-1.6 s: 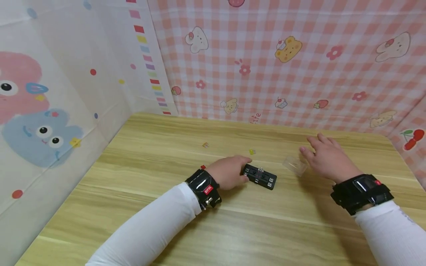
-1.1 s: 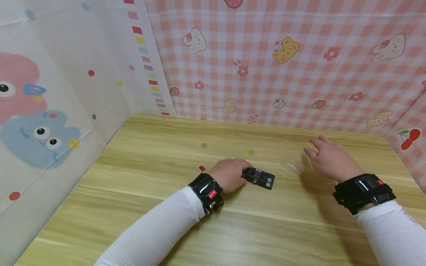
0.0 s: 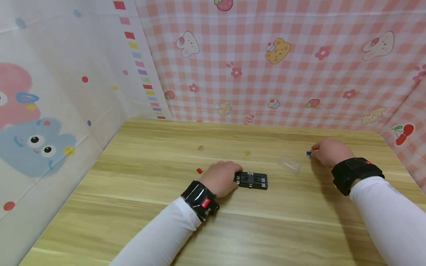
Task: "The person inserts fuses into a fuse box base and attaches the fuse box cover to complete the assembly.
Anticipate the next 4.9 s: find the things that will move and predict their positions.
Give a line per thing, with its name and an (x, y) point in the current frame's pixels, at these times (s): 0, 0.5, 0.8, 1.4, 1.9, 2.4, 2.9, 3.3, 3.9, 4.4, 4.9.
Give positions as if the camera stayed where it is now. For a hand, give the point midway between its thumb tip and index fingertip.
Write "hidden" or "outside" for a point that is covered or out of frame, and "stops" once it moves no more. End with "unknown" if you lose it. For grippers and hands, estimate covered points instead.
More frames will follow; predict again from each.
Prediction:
blue blade fuse: (309, 154) (308, 154) (308, 154) (310, 152) (295, 148) (277, 154) (263, 160) (253, 164) (248, 170) (244, 173) (244, 175)
right hand: (306, 151) (303, 154) (303, 154) (306, 151) (291, 149) (275, 154) (261, 159) (252, 164) (246, 169) (243, 172) (243, 174)

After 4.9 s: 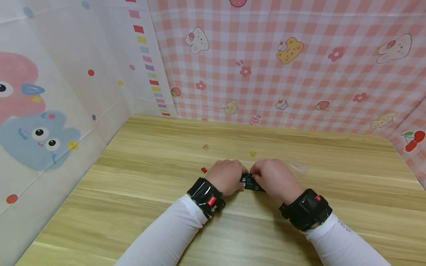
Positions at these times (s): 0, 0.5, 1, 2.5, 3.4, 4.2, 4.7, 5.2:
right hand: (249, 175) (249, 176) (249, 176) (249, 176) (248, 176) (253, 162) (253, 152) (252, 150)

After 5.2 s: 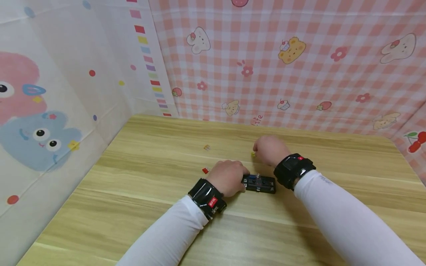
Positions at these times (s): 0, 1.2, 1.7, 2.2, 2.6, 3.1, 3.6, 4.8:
yellow blade fuse: (254, 154) hidden hidden hidden hidden (262, 157) (265, 160) (266, 175)
right hand: (253, 151) (251, 154) (252, 155) (254, 156) (255, 155) (258, 155) (262, 157) (263, 172)

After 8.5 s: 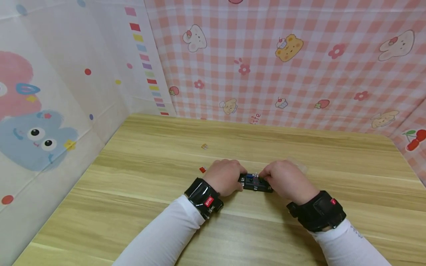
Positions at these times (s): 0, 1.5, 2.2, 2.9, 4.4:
left hand: (243, 180) (243, 179) (243, 179) (243, 179) (239, 170)
right hand: (258, 177) (258, 177) (258, 177) (261, 175) (266, 184)

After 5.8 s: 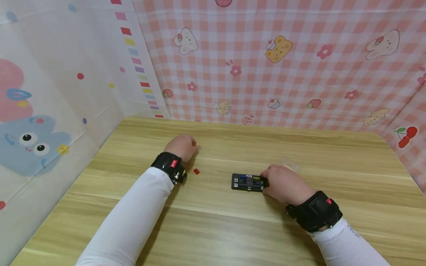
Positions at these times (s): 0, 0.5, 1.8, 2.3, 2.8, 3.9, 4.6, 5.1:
orange blade fuse: (198, 148) (200, 149) (201, 150) (207, 150) (217, 159) (236, 176) (242, 180) (243, 181)
left hand: (198, 146) (200, 148) (200, 149) (206, 149) (215, 157) (233, 175) (240, 177) (241, 179)

